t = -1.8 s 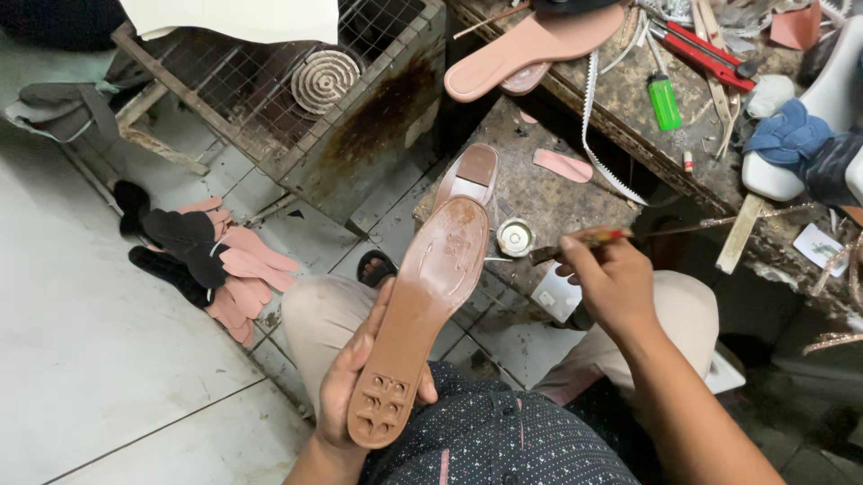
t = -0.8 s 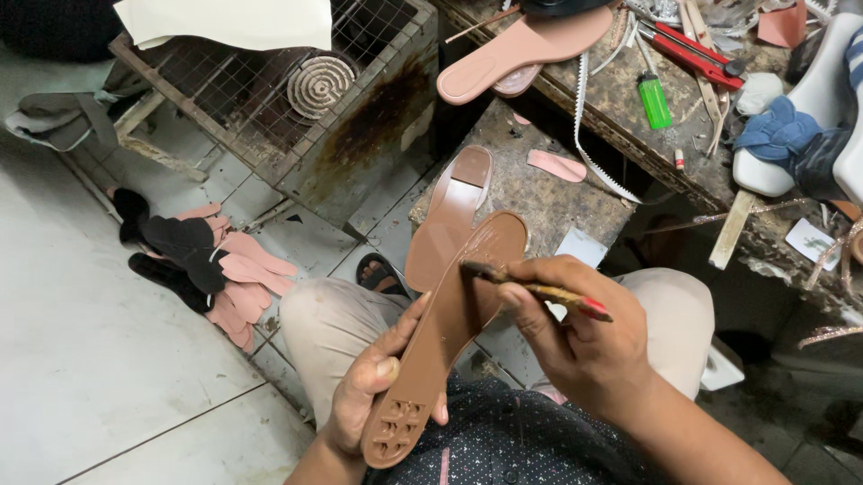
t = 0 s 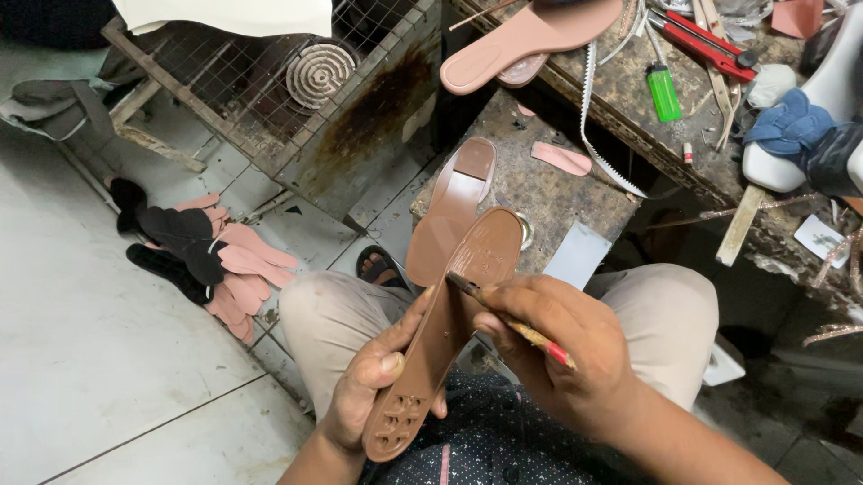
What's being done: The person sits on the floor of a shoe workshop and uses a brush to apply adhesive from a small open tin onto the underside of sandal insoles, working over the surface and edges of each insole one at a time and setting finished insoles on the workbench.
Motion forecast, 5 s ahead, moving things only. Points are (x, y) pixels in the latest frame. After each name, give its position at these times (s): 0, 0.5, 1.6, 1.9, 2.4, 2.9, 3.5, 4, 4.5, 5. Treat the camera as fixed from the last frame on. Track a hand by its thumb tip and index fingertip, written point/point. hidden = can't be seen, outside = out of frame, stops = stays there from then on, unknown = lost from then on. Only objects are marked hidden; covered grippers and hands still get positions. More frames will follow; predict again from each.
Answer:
brown sandal sole with six heel holes: (440, 334) (435, 334) (439, 327) (441, 325) (441, 333) (444, 335) (443, 333) (413, 296) (404, 295) (427, 306)
glue brush with red-tipped wooden handle: (511, 321) (538, 296) (511, 314) (493, 339) (506, 342) (522, 319) (520, 311) (543, 223) (541, 227) (588, 277)
left hand: (391, 361)/(437, 294) (384, 351)/(436, 287) (396, 352)/(433, 283) (402, 350)/(437, 277) (391, 349)/(442, 281) (396, 349)/(445, 282) (399, 343)/(444, 275) (370, 304)/(411, 281) (365, 318)/(396, 276) (350, 327)/(410, 275)
right hand: (478, 323)/(490, 296) (511, 310)/(514, 278) (485, 320)/(494, 296) (465, 333)/(479, 310) (487, 340)/(488, 309) (497, 326)/(498, 300) (492, 329)/(490, 298) (527, 230)/(534, 222) (525, 233)/(534, 225) (572, 287)/(565, 268)

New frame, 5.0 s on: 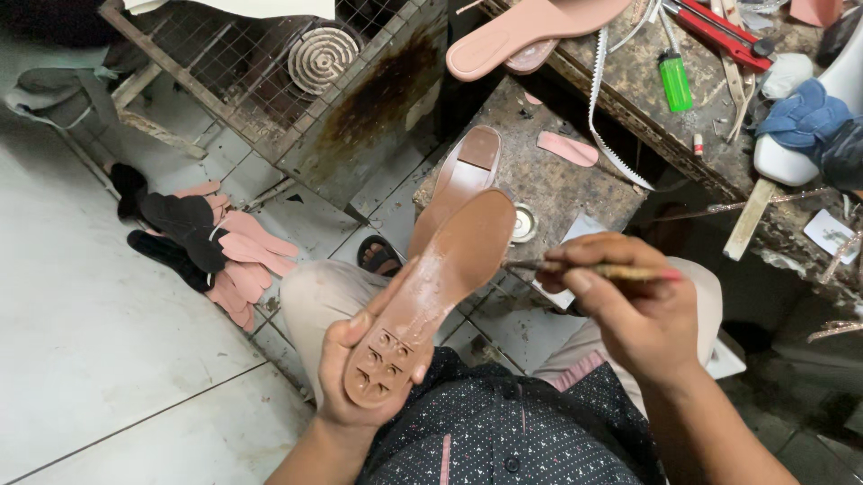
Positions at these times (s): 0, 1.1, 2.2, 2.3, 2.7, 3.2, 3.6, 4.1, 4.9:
brown sandal sole with six heel holes: (429, 296) (461, 311) (456, 301) (455, 299) (460, 299) (463, 298) (461, 295) (451, 290) (406, 281)
glue brush with red-tipped wooden handle: (593, 269) (556, 301) (504, 349) (507, 348) (517, 347) (514, 354) (514, 345) (614, 322) (561, 254)
left hand: (351, 317)/(412, 265) (389, 342)/(455, 278) (397, 327)/(449, 265) (396, 325)/(448, 263) (403, 326)/(455, 260) (407, 324)/(458, 261) (405, 323)/(452, 261) (390, 330)/(437, 264) (347, 292)/(389, 264)
right hand: (576, 280)/(570, 260) (519, 302)/(531, 281) (478, 350)/(483, 320) (481, 350)/(486, 321) (492, 353)/(490, 321) (485, 356)/(490, 327) (484, 336)/(492, 315) (579, 319)/(563, 295) (549, 260)/(540, 237)

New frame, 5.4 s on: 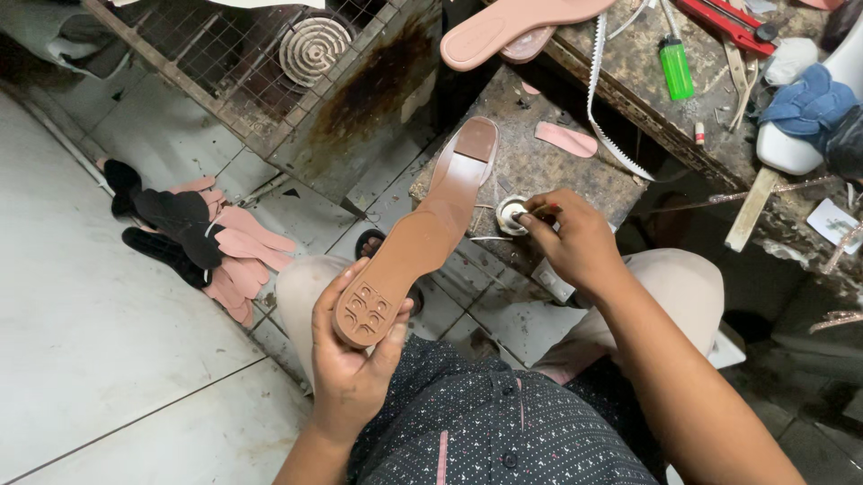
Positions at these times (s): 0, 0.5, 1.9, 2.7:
brown sandal sole with six heel holes: (396, 272) (392, 301) (478, 313) (477, 322)
glue brush with red-tipped wooden handle: (542, 216) (550, 219) (544, 319) (533, 340)
left hand: (398, 326)/(353, 270) (362, 337)/(325, 270) (443, 367)/(431, 279) (451, 368)/(444, 281)
right hand: (525, 221)/(530, 208) (536, 224)/(540, 210) (514, 325)/(516, 301) (503, 346)/(497, 320)

